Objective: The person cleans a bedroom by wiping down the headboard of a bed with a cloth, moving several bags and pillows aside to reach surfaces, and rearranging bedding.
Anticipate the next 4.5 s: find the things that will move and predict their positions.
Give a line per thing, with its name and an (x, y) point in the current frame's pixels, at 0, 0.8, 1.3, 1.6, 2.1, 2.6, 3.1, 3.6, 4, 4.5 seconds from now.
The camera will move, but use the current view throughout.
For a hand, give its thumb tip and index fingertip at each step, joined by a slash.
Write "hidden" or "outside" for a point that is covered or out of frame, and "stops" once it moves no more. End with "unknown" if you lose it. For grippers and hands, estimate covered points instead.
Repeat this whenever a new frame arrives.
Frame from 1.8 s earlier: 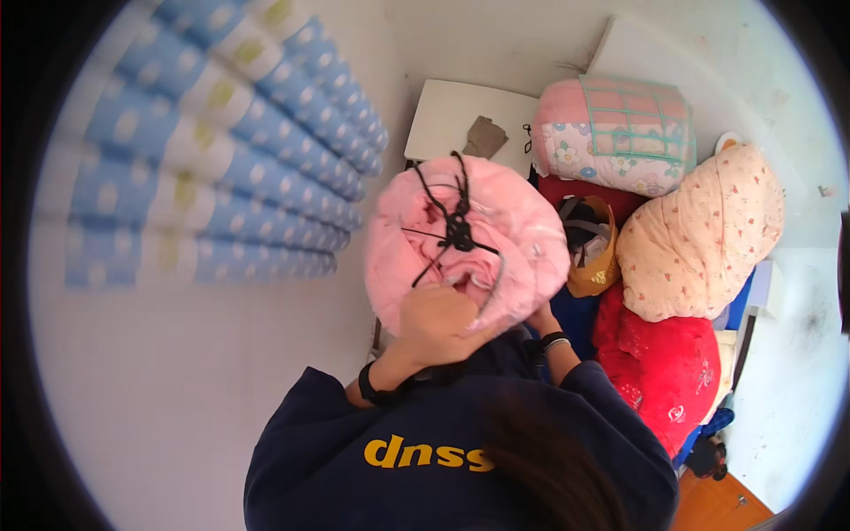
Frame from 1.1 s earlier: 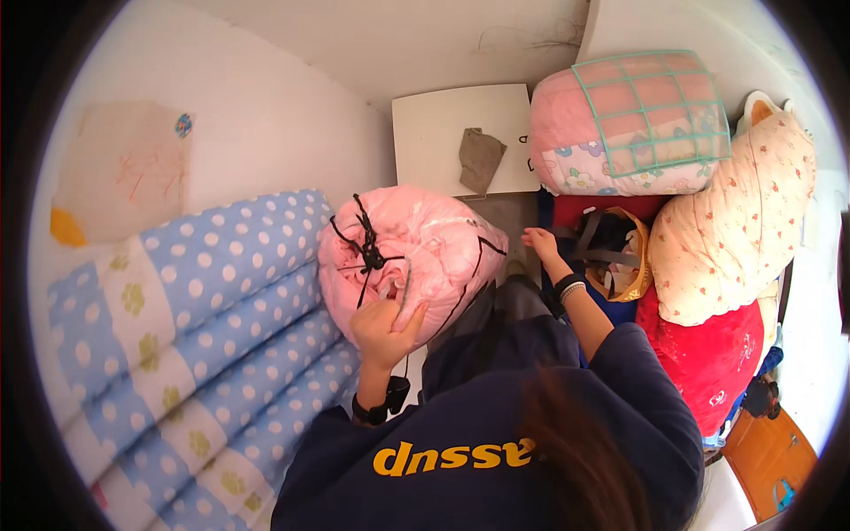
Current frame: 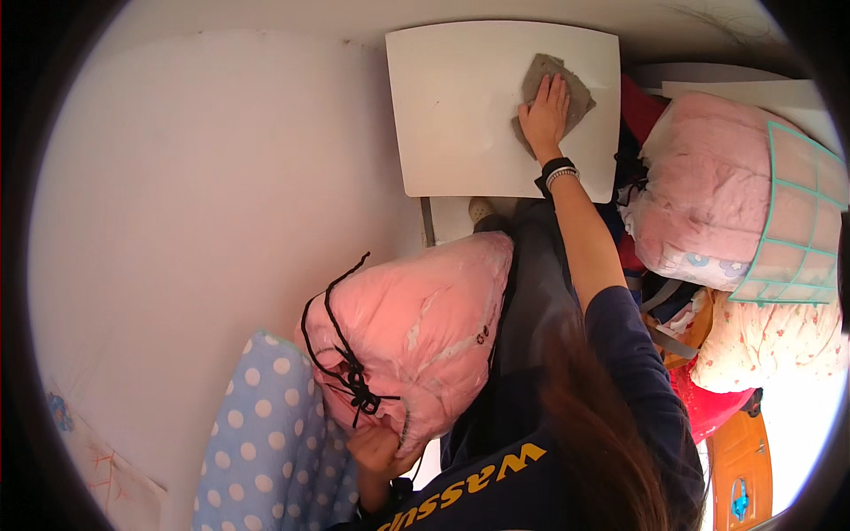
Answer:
pink drawstring bedding bag with black trim: (409, 335) (409, 343) (406, 492) hidden hidden hidden hidden hidden hidden hidden
clear bag with pink floral quilt: (724, 192) (724, 192) (724, 192) (724, 192) (724, 192) (724, 192) (735, 189) (783, 236) (815, 366) (785, 222)
teal-framed mesh filter: (800, 219) (800, 219) (800, 219) (800, 219) (800, 219) (800, 219) (815, 233) hidden hidden hidden
gray cleaning cloth: (555, 101) (573, 190) (573, 271) (577, 271) (607, 295) (677, 300) (732, 294) (775, 374) (768, 394) (746, 394)
left hand: (422, 435)/(391, 449) (411, 438)/(384, 449) (335, 473)/(313, 492) (161, 415)/(168, 437) (298, 84)/(228, 93) (611, 210)/(603, 180) (672, 195)/(651, 183) (806, 224)/(794, 207) unknown
right hand: (525, 106)/(546, 79) (565, 204)/(561, 180) (585, 248)/(590, 236) (584, 250)/(585, 231) (622, 271)/(618, 261) (712, 272)/(698, 268) (760, 269)/(749, 254) (793, 365)/(793, 351) (790, 384)/(789, 371) (770, 385)/(768, 373)

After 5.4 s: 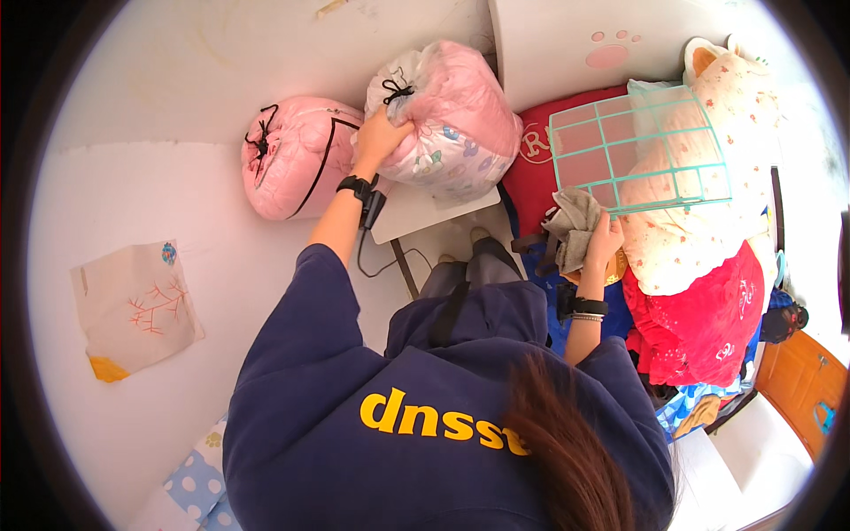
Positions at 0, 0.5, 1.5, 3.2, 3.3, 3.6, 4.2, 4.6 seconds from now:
pink drawstring bedding bag with black trim: (299, 157) (299, 157) (311, 163) (303, 186) stops
clear bag with pink floral quilt: (442, 119) (438, 123) (437, 121) (389, 142) (396, 135) (413, 131) (418, 134) (410, 132)
teal-framed mesh filter: (637, 153) (647, 160) (569, 135) (604, 168) (613, 176) (609, 185) (583, 178) (586, 178)
gray cleaning cloth: (572, 227) (578, 242) (511, 205) (552, 243) (557, 247) (547, 254) (533, 260) (538, 261)
left hand: (415, 127)/(388, 108) (408, 108)/(399, 102) (321, 141)/(298, 142) (351, 158)/(344, 157) (358, 155)/(349, 154) (391, 145)/(367, 149) (431, 181)/(439, 146) (422, 157)/(429, 125)
right hand: (606, 211)/(600, 209) (609, 226)/(607, 222) (527, 176)/(526, 174) (573, 216)/(572, 215) (576, 219)/(575, 218) (571, 232)/(571, 231) (548, 237)/(548, 234) (554, 239)/(553, 237)

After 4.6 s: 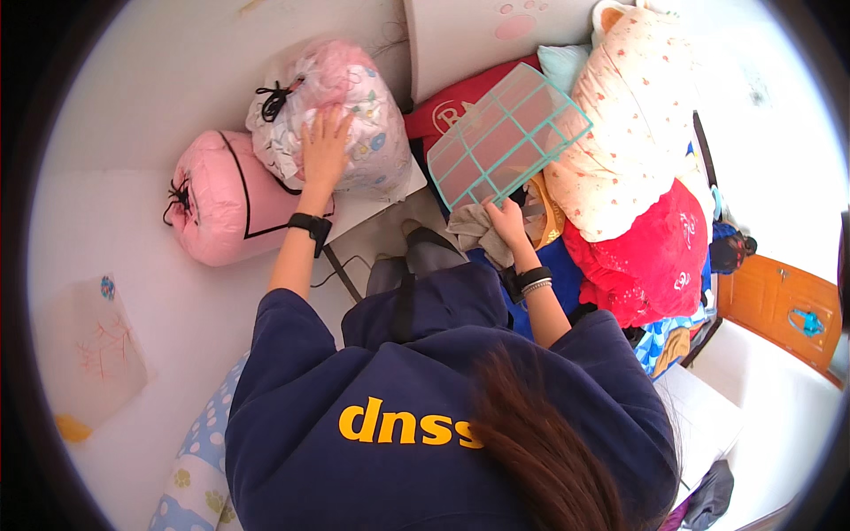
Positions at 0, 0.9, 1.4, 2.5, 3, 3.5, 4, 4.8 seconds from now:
teal-framed mesh filter: (509, 137) (489, 118) (503, 137) (498, 53) (520, 107) (533, 109) (497, 115) hidden
gray cleaning cloth: (477, 230) (477, 248) (501, 217) (449, 179) (486, 173) (489, 157) (431, 189) (461, 514)
left hand: (343, 149)/(347, 114) (397, 207)/(391, 192) (383, 231)/(377, 222) (315, 247)/(312, 241) (353, 271)/(351, 267) (356, 298)/(352, 294) (384, 339)/(379, 337) (458, 416)/(458, 413)
right hand: (487, 204)/(486, 203) (490, 216)/(484, 213) (516, 185)/(507, 187) (476, 145)/(471, 139) (499, 141)/(492, 142) (503, 138)/(490, 137) (440, 162)/(426, 168) (456, 511)/(449, 521)

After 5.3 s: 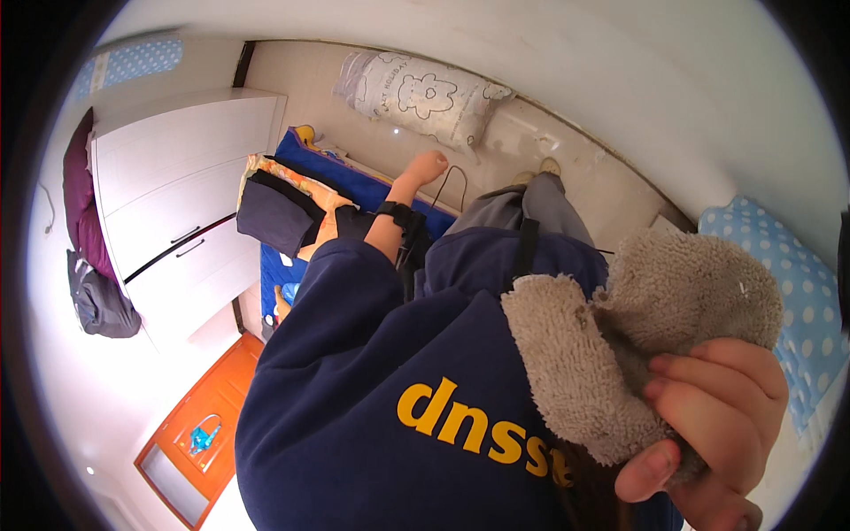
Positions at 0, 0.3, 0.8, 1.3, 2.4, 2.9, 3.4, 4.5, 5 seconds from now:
teal-framed mesh filter: hidden hidden hidden hidden (607, 407) (607, 407) (602, 412) (741, 425) (746, 387)
gray cleaning cloth: (631, 339) (659, 268) (654, 217) (655, 218) (632, 335) (572, 391) (563, 410) (675, 427) (682, 400)
left hand: (447, 163)/(445, 162) (450, 152)/(447, 150) (450, 150)/(448, 150) (444, 135)/(442, 136) (620, 224)/(620, 220) (667, 261)/(670, 252) (679, 330)/(684, 322) (769, 403)/(760, 401) (773, 354)/(764, 350)
right hand: (667, 436)/outside (707, 325)/(721, 308) (671, 190)/(664, 178) (677, 190)/(671, 186) (641, 358)/(642, 348) (569, 402)/(577, 399) (559, 421)/(564, 410) (676, 445)/(681, 435) (680, 420)/(685, 409)

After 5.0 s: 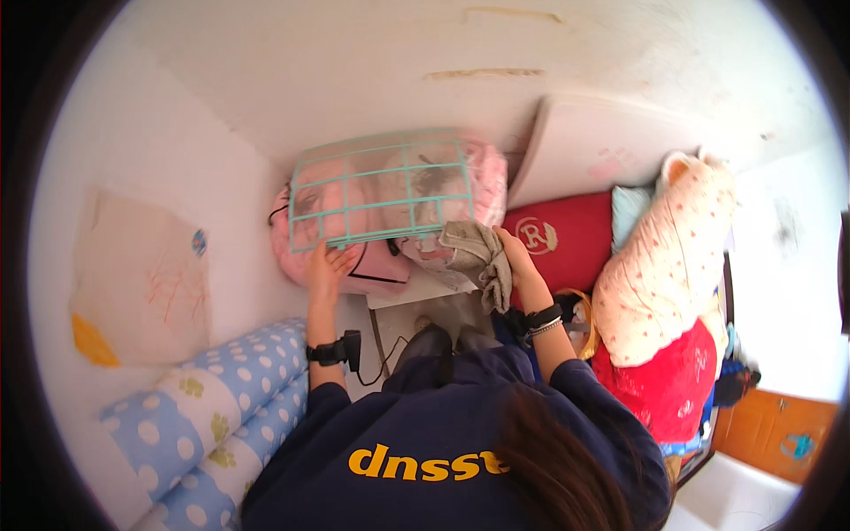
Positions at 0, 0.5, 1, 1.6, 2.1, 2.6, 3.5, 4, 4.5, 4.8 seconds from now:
gray cleaning cloth: (478, 260) (579, 236) (579, 136) (596, 111) (602, 120) (540, 154) (528, 205) (544, 208) (547, 191) (558, 212)
left hand: (323, 241)/(337, 241) (309, 249)/(331, 244) (365, 246)/(375, 249) (428, 195)/(433, 200) (444, 204)/(450, 207) (461, 191)/(467, 193) (527, 206)/(511, 187) (493, 210)/(489, 212) (487, 202)/(464, 189) (512, 210)/(496, 187)
right hand: (496, 226)/(482, 232) (617, 231)/(598, 218) (586, 128)/(592, 121) (598, 123)/(600, 108) (606, 126)/(610, 109) (551, 147)/(545, 132) (552, 204)/(538, 196) (584, 198)/(574, 196) (607, 179)/(596, 172) (604, 182)/(593, 177)

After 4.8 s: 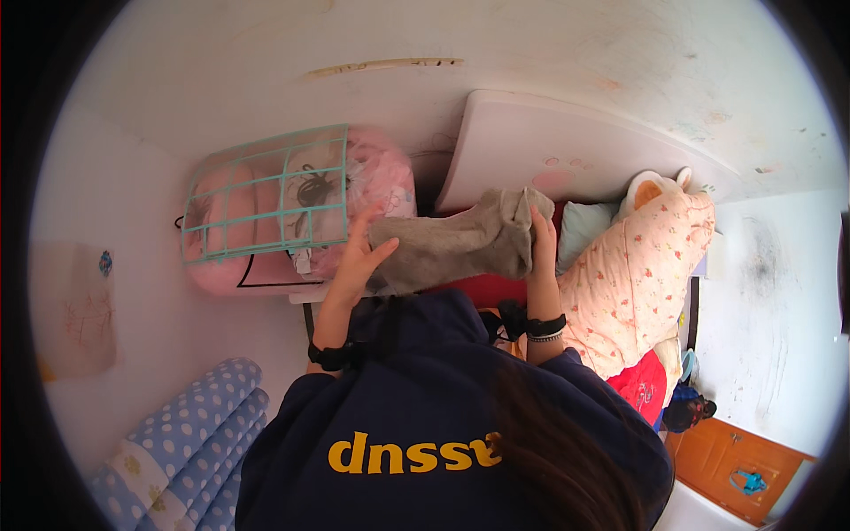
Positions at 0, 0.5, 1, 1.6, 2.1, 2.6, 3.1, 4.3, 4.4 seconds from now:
gray cleaning cloth: (458, 244) (415, 255) (425, 268) (422, 274) (466, 259) (447, 247) (496, 157) (594, 130) (592, 129)
left hand: (395, 240)/(386, 208) (424, 251)/(421, 244) (392, 241)/(420, 247) (382, 248)/(392, 241) (447, 269)/(427, 233) (440, 240)/(441, 226) (430, 243)/(431, 214) (359, 260)/(367, 255) (358, 259)/(367, 255)
right hand: (530, 210)/(519, 200) (421, 304)/(432, 287) (445, 283)/(465, 235) (447, 271)/(448, 258) (470, 259)/(470, 247) (447, 265)/(476, 214) (503, 163)/(508, 131) (597, 127)/(609, 115) (595, 128)/(608, 116)

